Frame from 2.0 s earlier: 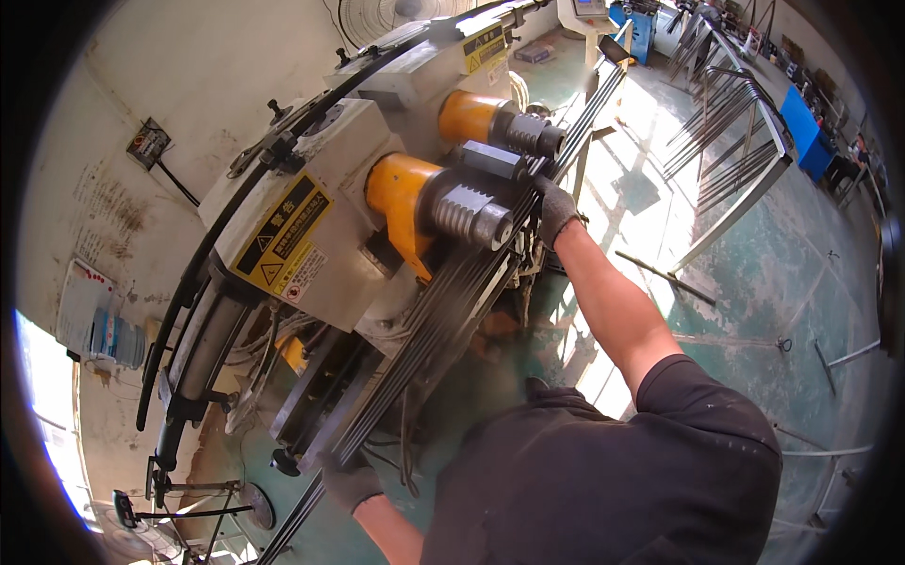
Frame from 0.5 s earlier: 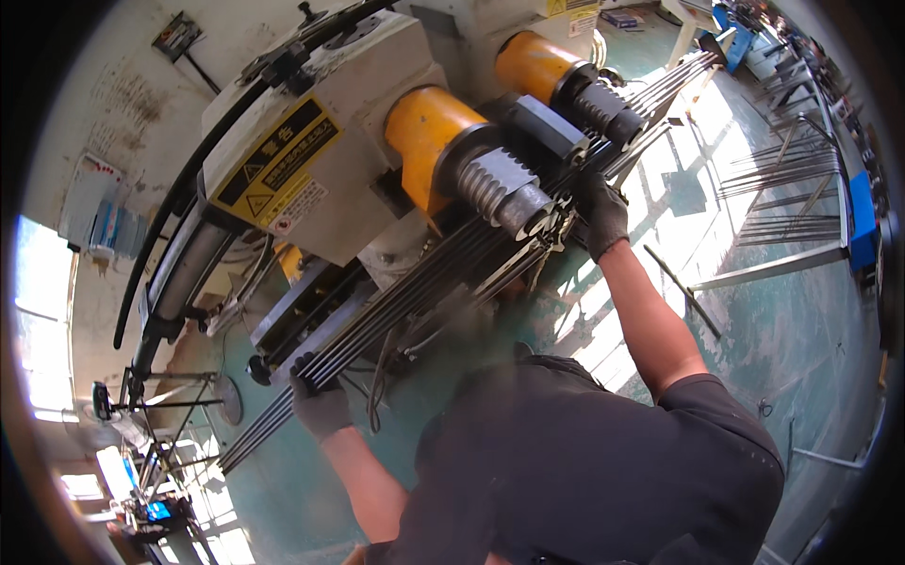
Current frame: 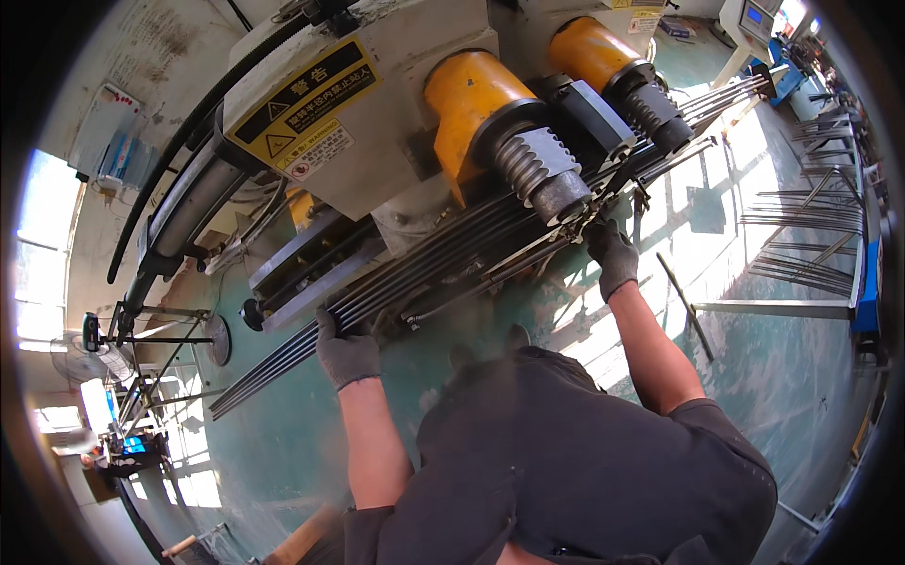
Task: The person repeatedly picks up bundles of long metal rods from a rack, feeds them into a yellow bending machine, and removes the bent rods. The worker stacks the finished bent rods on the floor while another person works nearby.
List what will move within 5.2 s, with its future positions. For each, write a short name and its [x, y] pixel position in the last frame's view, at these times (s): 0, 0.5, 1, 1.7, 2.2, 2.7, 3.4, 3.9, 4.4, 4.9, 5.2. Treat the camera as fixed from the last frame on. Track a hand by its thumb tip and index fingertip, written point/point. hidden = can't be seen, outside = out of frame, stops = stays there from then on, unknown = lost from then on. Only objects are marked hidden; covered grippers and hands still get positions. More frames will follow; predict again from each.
bundle of long metal rods: [544, 209] [536, 210] [318, 338] [393, 287] [409, 279] [435, 277] [426, 300] [520, 205] stops
left hand: [318, 313]/[326, 300] [292, 348]/[314, 316] [210, 424]/[224, 404] [196, 387]/[217, 372] [196, 385]/[213, 369] [200, 386]/[214, 370] [193, 401]/[206, 383] [320, 389]/[326, 401] [377, 355]/[384, 356] [363, 365]/[366, 365] [382, 377]/[386, 376]
right hand: [614, 221]/[600, 225] [550, 286]/[539, 298] [540, 377]/[544, 376] [523, 365]/[520, 373] [502, 359]/[502, 370] [471, 359]/[474, 371] [508, 366]/[506, 376] [528, 369]/[528, 381] [549, 303]/[553, 307] [566, 360]/[567, 370] [574, 368]/[575, 380]

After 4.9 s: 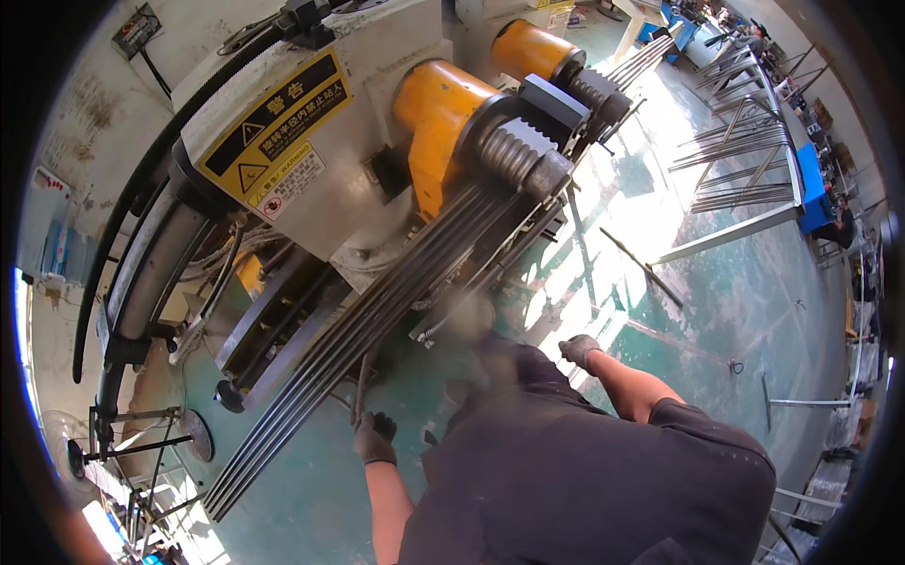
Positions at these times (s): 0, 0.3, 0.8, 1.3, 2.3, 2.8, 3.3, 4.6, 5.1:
bundle of long metal rods: [495, 198] [495, 198] [495, 198] [495, 198] [560, 155] [555, 154] [550, 155] [555, 166] [550, 167]
left hand: [367, 413]/[370, 412] [389, 419]/[393, 417] [397, 410]/[400, 409] [347, 411]/[358, 404] unknown
right hand: [560, 344]/[563, 354] [569, 350]/[573, 361] [559, 328]/[560, 336] [575, 260]/[572, 267] [548, 124]/[542, 115] [534, 115]/[534, 107] [526, 117]/[529, 110] [550, 114]/[540, 110] [524, 99]/[511, 96]

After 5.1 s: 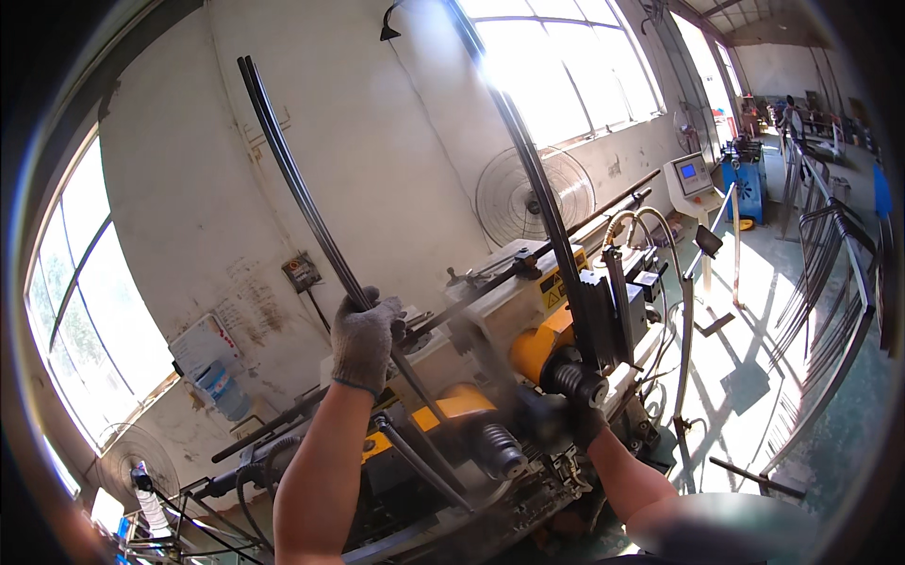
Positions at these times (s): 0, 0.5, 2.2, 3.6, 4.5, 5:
left hand: [394, 299]/[379, 294] [371, 303]/[370, 291] unknown
right hand: [545, 388]/[537, 387] [588, 411]/[580, 410] unknown

